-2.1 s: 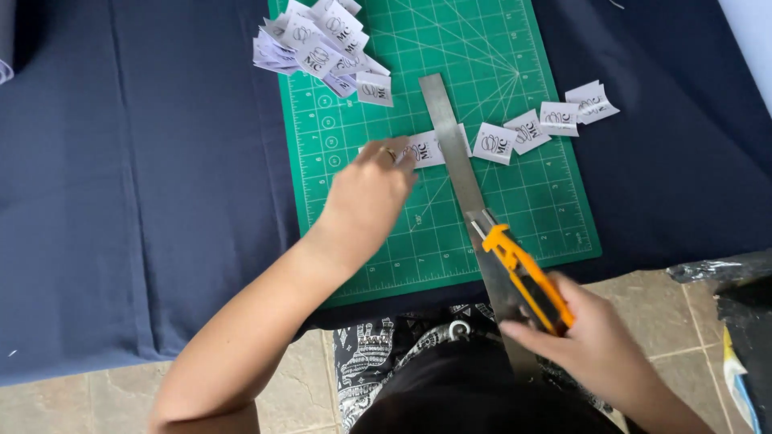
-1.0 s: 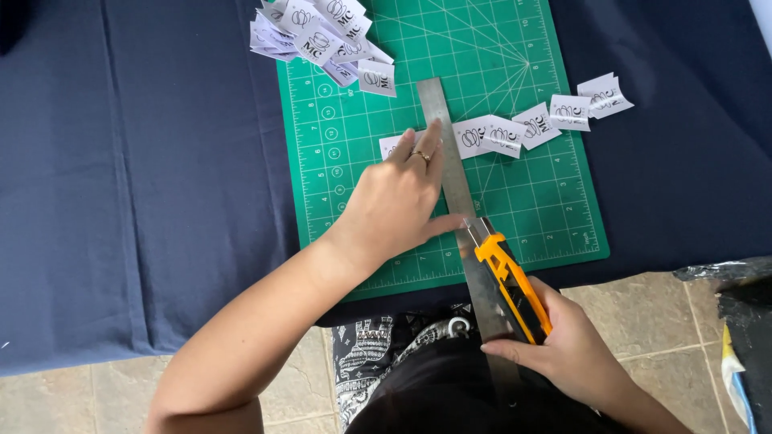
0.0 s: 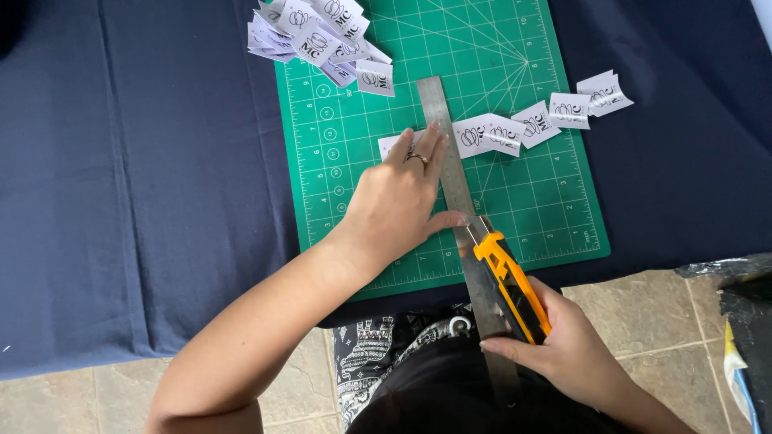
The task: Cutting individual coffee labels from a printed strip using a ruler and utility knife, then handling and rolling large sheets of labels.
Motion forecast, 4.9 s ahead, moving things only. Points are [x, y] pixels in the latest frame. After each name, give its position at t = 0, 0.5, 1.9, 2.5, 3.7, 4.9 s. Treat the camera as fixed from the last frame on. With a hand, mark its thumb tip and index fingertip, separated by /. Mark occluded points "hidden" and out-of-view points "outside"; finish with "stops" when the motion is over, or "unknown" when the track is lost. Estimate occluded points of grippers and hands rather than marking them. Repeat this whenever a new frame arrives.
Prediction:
steel ruler: [463, 223] [465, 230] [470, 230] [482, 225] [466, 232] [467, 237]
orange and black utility knife: [510, 282] [551, 207] [510, 219] [530, 263] [503, 268] [514, 267]
printed label strip: [432, 141] [434, 142] [396, 145] [449, 138] stops
left hand: [466, 223]/[442, 138] [467, 228]/[443, 136] [468, 225]/[442, 136] [455, 166]/[455, 116] [460, 193]/[433, 137] [457, 197]/[430, 138]
right hand: [483, 343]/[491, 291] [542, 253]/[571, 200] [516, 254]/[503, 188] [493, 325]/[530, 298] [491, 327]/[494, 295] [495, 325]/[498, 295]

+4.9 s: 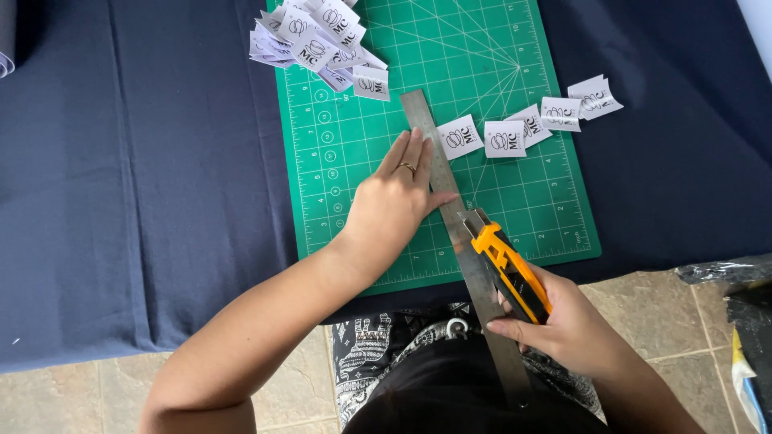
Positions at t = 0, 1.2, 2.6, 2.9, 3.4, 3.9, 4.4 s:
orange and black utility knife: [509, 268] [480, 172] [492, 215] [557, 206] [683, 146] [687, 165] [687, 165]
printed label strip: [449, 140] [447, 139] hidden hidden [410, 149] stops
small bunch of cut labels: [543, 122] [543, 122] [543, 122] [543, 122] [543, 122] [543, 122] [530, 139]
left hand: [454, 199]/[428, 142] [454, 197]/[427, 139] [453, 194]/[429, 142] [441, 193]/[424, 147] [418, 172]/[399, 140] [432, 184]/[399, 144] [422, 174]/[394, 143]
right hand: [490, 324]/[494, 295] [480, 197]/[477, 143] [505, 251]/[491, 185] [555, 236]/[571, 179] [673, 178]/[714, 146] [602, 118]/[571, 69] [574, 137]/[544, 87]

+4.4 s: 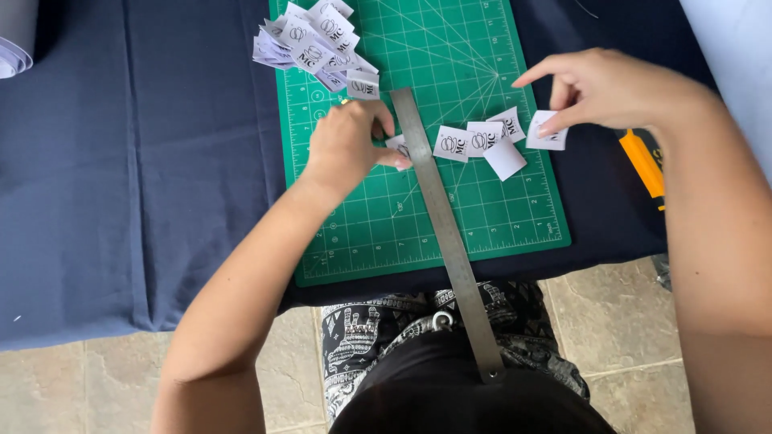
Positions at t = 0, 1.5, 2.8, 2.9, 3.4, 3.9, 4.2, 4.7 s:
small bunch of cut labels: [507, 137] [464, 99] [453, 121] [454, 122] [461, 134] [461, 140] [458, 139] [451, 137]
left hand: [409, 168]/[384, 139] [420, 88]/[420, 73] [443, 140]/[442, 108] [443, 142]/[442, 110] [452, 149]/[455, 122] [453, 153]/[457, 129] [451, 149]/[455, 126] [444, 146]/[451, 122]
right hand: [544, 133]/[518, 90] [483, 111]/[487, 81] [488, 132]/[473, 129] [492, 129]/[477, 128] [514, 110]/[505, 112] [509, 110]/[501, 111] [491, 125]/[483, 112] [490, 134]/[487, 119]

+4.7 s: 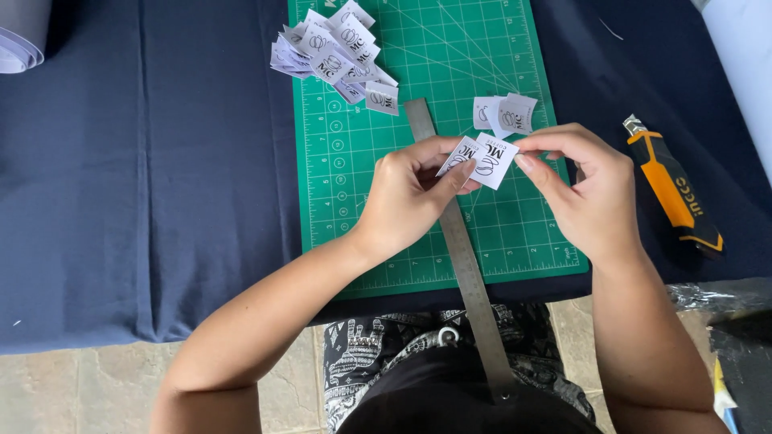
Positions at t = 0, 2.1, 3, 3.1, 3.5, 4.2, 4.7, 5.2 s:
small bunch of cut labels: [481, 160] [460, 147] [423, 128] [423, 127] [450, 120] [428, 126] [423, 125] [423, 141]
left hand: [473, 169]/[480, 144] [449, 150]/[458, 115] [416, 122]/[426, 100] [417, 124]/[417, 92] [431, 105]/[441, 95] [426, 117]/[425, 111] [436, 120]/[432, 99] [398, 93]/[434, 106]
right hand: [520, 158]/[518, 143] [654, 91]/[675, 99] [486, 138]/[485, 112] [485, 138]/[484, 103] [451, 136]/[454, 99] [453, 125]/[458, 111] [459, 109]/[459, 103] [436, 135]/[438, 133]

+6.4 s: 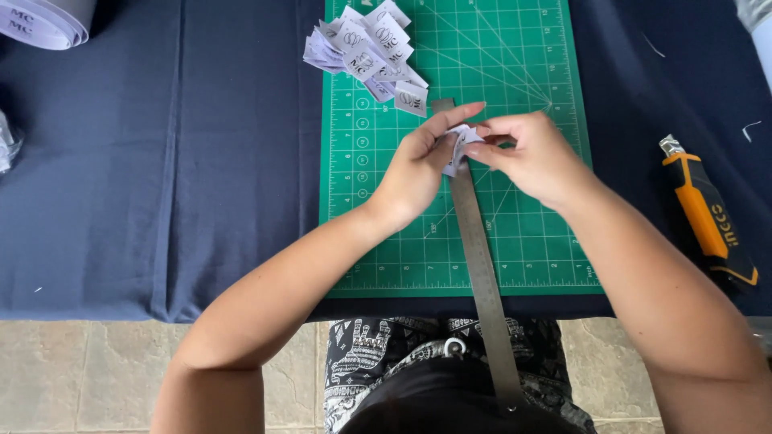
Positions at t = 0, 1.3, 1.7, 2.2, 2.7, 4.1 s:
small bunch of cut labels: [461, 147] [466, 98] stops
thick roll of label sheets: [43, 20] outside outside [209, 14] [259, 94] [330, 194]
left hand: [454, 138]/[483, 107] [82, 4]/outside [208, 49]/[200, 12] outside [267, 156]/[232, 101] [362, 250]/[291, 141]
right hand: [465, 151]/[464, 132] [499, 109]/[496, 84] [501, 101]/[495, 80] [508, 96]/[499, 77] [438, 144]/[420, 129] [380, 210]/[372, 213]

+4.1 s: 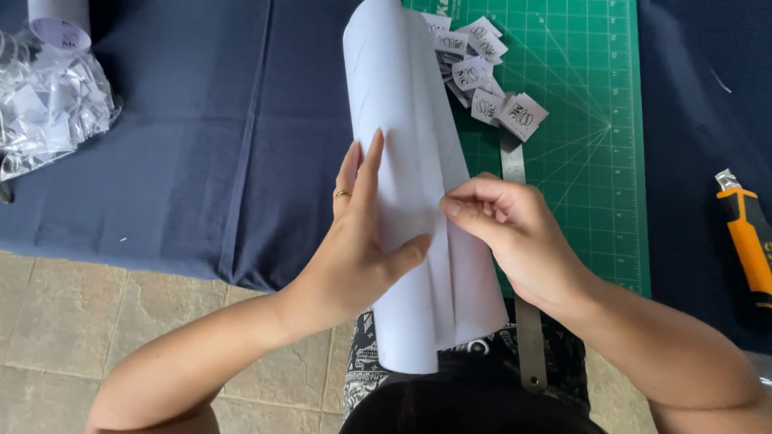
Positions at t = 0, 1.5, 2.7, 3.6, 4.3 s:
thick roll of label sheets: [416, 187] [458, 177] [389, 163] [259, 22] outside
slim roll of label sheets: [59, 22] [59, 22] [59, 22] [59, 22] outside
left hand: [426, 241]/[377, 136] [327, 206]/[337, 158] [412, 248]/[335, 150] [257, 70]/outside [68, 4]/outside
right hand: [444, 208]/[436, 210] [526, 173]/[537, 176] [417, 231]/[436, 140] [273, 50]/outside outside

